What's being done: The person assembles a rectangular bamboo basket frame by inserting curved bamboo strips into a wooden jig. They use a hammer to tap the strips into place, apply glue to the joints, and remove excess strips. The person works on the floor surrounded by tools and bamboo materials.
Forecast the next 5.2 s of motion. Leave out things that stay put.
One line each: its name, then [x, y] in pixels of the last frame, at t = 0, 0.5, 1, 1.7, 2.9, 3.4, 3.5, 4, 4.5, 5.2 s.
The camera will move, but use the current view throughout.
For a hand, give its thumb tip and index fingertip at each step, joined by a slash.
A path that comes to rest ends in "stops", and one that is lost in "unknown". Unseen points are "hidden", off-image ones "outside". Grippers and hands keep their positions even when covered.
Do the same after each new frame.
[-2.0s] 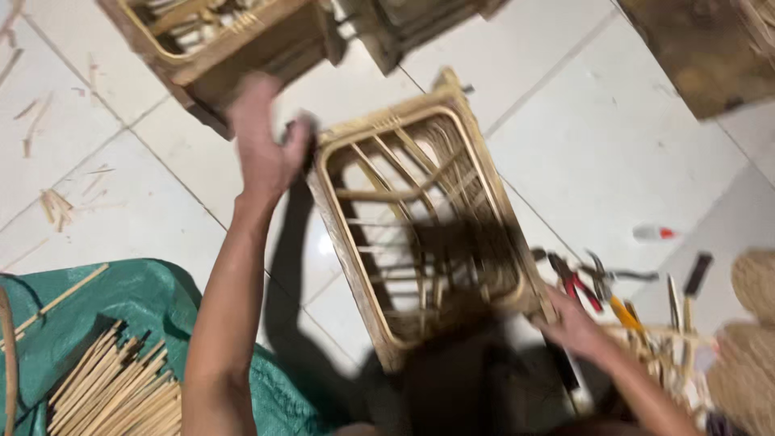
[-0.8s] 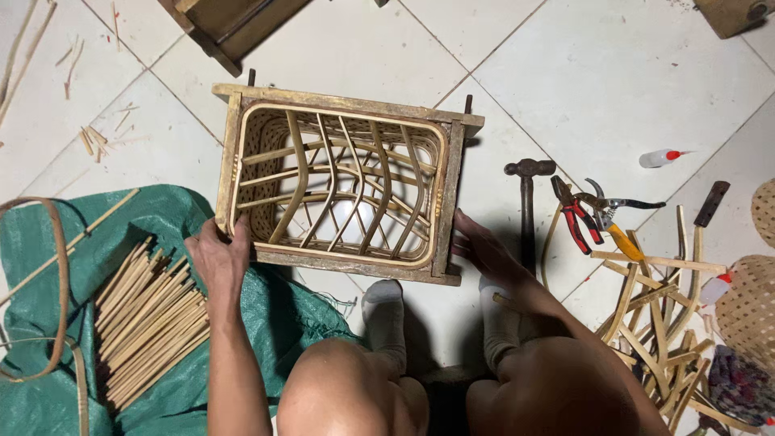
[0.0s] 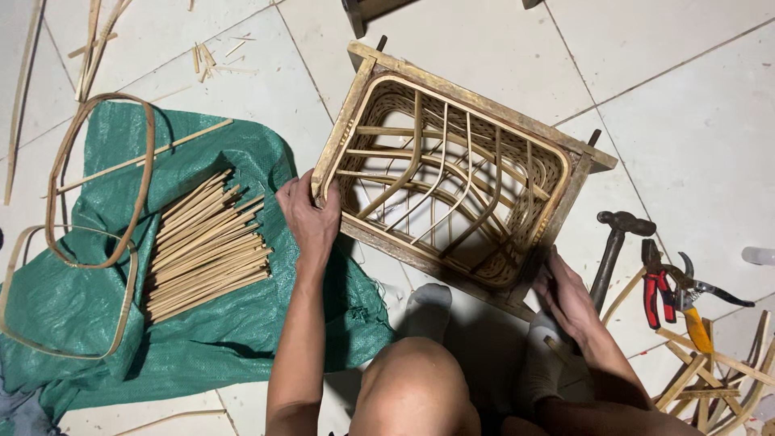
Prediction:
wooden jig with braced basket: [448, 184] [446, 177] [379, 142] [365, 116] [309, 51] [327, 59] stops
wooden jig with woven basket: [588, 2] [588, 2] [588, 2] [588, 2] [588, 2] [588, 2] [588, 2] outside outside [686, 143]
hammer: [612, 252] [612, 252] [612, 252] [612, 252] [612, 252] [612, 252] [612, 252] [612, 252] [612, 252] [631, 339]
left hand: [334, 186]/[316, 172] [328, 179]/[310, 163] [268, 136]/[252, 120] [429, 224]/[428, 204] [327, 126]/[280, 88] [373, 121]/[328, 63] [441, 107]/[412, 40] outside [709, 36]/outside [583, 235]/[585, 203]
right hand: [556, 256]/[532, 261] [553, 247]/[528, 248] [475, 226]/[460, 213] [526, 267]/[531, 246] [540, 324]/[546, 310] [559, 340]/[573, 326] [556, 337]/[571, 323] [544, 343]/[546, 330] [550, 344]/[557, 330] [609, 394]/[619, 398]

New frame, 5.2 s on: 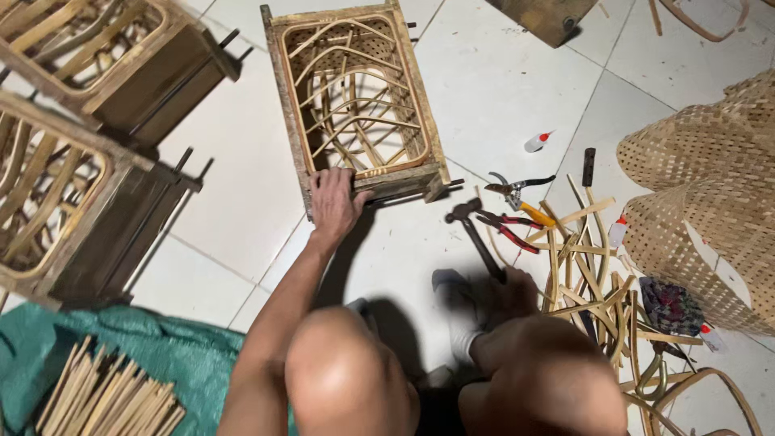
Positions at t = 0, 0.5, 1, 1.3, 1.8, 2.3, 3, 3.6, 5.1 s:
wooden jig with woven basket: [355, 103] [342, 171] [322, 163] [319, 156] [331, 166] [332, 170] [316, 151] [331, 166] [336, 156]
hammer: [476, 237] [482, 257] stops
bunch of bent bamboo strips: [355, 103] [355, 103] [332, 163] [320, 154] [351, 161] [347, 188] [310, 178] [297, 124] [362, 134]
left hand: [369, 195]/[351, 175] [364, 265]/[347, 243] [305, 234]/[252, 199] [303, 229]/[252, 196] [307, 227]/[257, 191] [308, 231]/[255, 196] [298, 237]/[251, 214] [282, 155]/[241, 130] outside/[310, 44]
right hand: [491, 284]/[501, 281] [470, 229]/[479, 208] [300, 145]/[296, 138] [309, 156]/[303, 158] [312, 176]/[311, 171] [321, 203]/[326, 205] [319, 183]/[292, 182] [302, 128]/[296, 115] [337, 64]/[338, 75]

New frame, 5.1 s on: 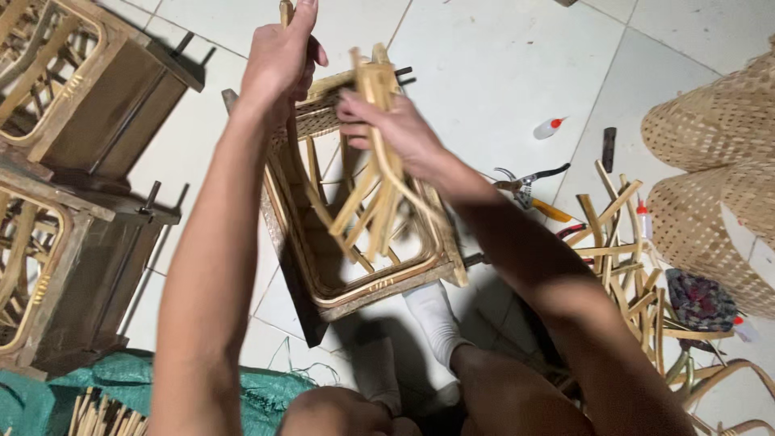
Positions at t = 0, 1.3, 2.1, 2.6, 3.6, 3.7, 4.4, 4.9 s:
wooden jig with woven basket: [351, 200] [334, 207] [349, 206] [343, 210] [344, 202] [340, 203] [350, 209] [342, 202]
single bamboo strip: hidden hidden [315, 187] [328, 178] hidden hidden hidden hidden
pair of long curved bamboo strips: [336, 220] [336, 220] [336, 220] [336, 220] [336, 220] [336, 220] [314, 236] [277, 259]
left hand: [306, 7]/[309, 63] [370, 330]/[348, 299] [318, 258]/[276, 239] [312, 266]/[270, 244] [309, 262]/[271, 243] [310, 261]/[272, 242] [312, 263]/[271, 244] [361, 262]/[336, 244]
right hand: [347, 94]/[346, 99] [360, 207]/[362, 192] [288, 201]/[306, 210] [328, 195]/[321, 232] [317, 175]/[331, 165] [316, 186]/[334, 167] [319, 194]/[325, 169] [305, 166]/[301, 148]

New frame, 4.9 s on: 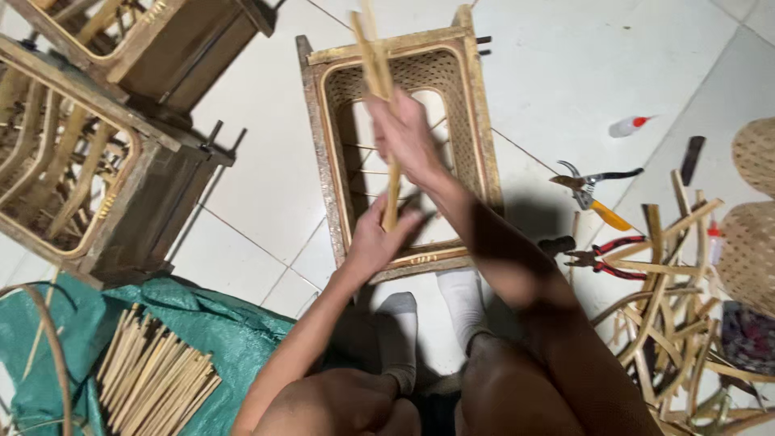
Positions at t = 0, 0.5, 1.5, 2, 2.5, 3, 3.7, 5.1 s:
wooden jig with woven basket: [400, 151] [402, 159] [409, 172] [411, 162] [408, 159] stops
pair of long curved bamboo strips: [385, 121] [282, 78] [315, 101] [308, 81] [311, 86] [292, 92] [246, 139] [258, 139]
bunch of short bamboo strips: [375, 170] [404, 162] [412, 186] [393, 173] [407, 189] [409, 189] [405, 195] [408, 187]
left hand: [406, 215]/[384, 194] [353, 193]/[327, 201] [357, 193]/[331, 197] [358, 187]/[332, 190] [355, 185]/[330, 188] [353, 184]/[328, 188] [346, 190]/[322, 196] [351, 190]/[324, 195]
right hand: [372, 107]/[370, 90] [382, 163]/[386, 150] [394, 179]/[395, 168] [372, 169]/[389, 172] [386, 196]/[391, 184] [384, 195]/[390, 184] [379, 201]/[387, 190] [380, 182]/[386, 190]

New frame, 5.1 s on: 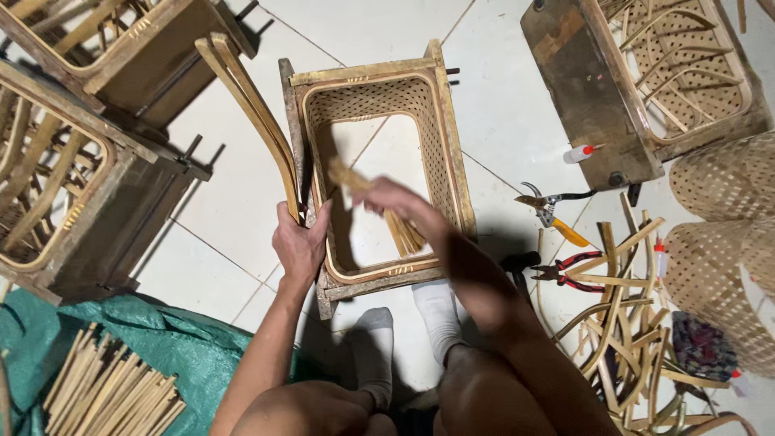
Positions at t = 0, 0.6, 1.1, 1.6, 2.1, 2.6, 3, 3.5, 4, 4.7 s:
wooden jig with woven basket: [378, 176] [394, 181] [394, 181] [394, 181] [392, 174] [392, 174] [388, 171] [390, 173] [380, 167] [368, 175]
pair of long curved bamboo strips: [264, 121] [384, 139] [359, 194] [398, 166] [437, 174] [440, 178] [442, 166] [439, 12] hidden hidden
bunch of short bamboo strips: [381, 206] [405, 186] [384, 196] [411, 187] [451, 170] [454, 174] [460, 156] [450, 6] hidden hidden
left hand: [329, 206]/[302, 213] [403, 231]/[396, 244] [406, 254]/[398, 252] [424, 284]/[421, 265] [402, 306]/[385, 260] [395, 290]/[384, 259] [394, 289]/[383, 257] [391, 281]/[382, 250] [388, 280]/[378, 250] [341, 286]/[297, 256]
right hand: [355, 202]/[361, 210] [411, 144]/[377, 150] [382, 209]/[384, 196] [408, 219]/[400, 197] [437, 202]/[426, 189] [440, 201]/[428, 191] [444, 182]/[432, 174] [437, 4]/[434, 2] [422, 163]/[421, 141] [451, 277]/[452, 268]

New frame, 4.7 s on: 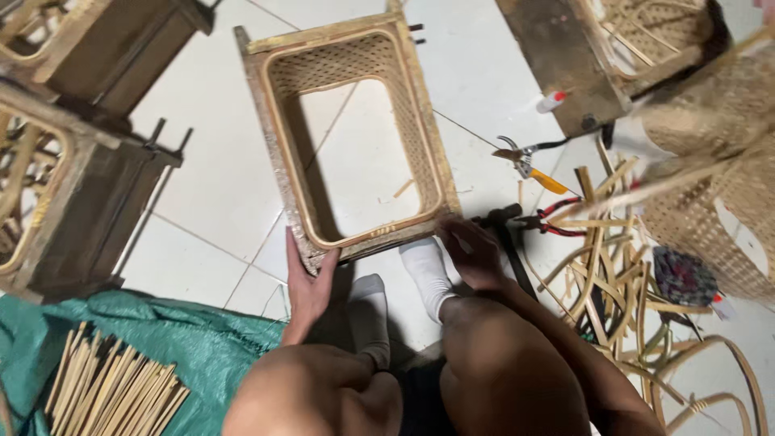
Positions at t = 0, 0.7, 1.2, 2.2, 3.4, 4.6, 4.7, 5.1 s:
wooden jig with woven basket: [351, 139] [350, 145] [356, 136] outside stops
small glue bottle with red cap: [551, 102] [551, 102] [551, 102] [551, 102] [540, 70] [651, 137] [653, 145] [649, 151]
long woven bamboo mat strip: [714, 176] [714, 176] [714, 176] [714, 176] [714, 176] [714, 176] [714, 176] outside
left hand: [336, 252]/[290, 228] [324, 255]/[292, 233] [315, 245]/[294, 227] [394, 19]/outside [401, 229]/[394, 226] [385, 209]/[377, 200] [381, 210]/[373, 200] [479, 130]/[477, 101]
right hand: [444, 232]/[444, 223] [457, 214]/[475, 185] [451, 245]/[457, 218] [474, 111]/[483, 94] [536, 57]/[548, 71] [639, 140]/[645, 141] [639, 150]/[647, 149] [692, 135]/[730, 114]

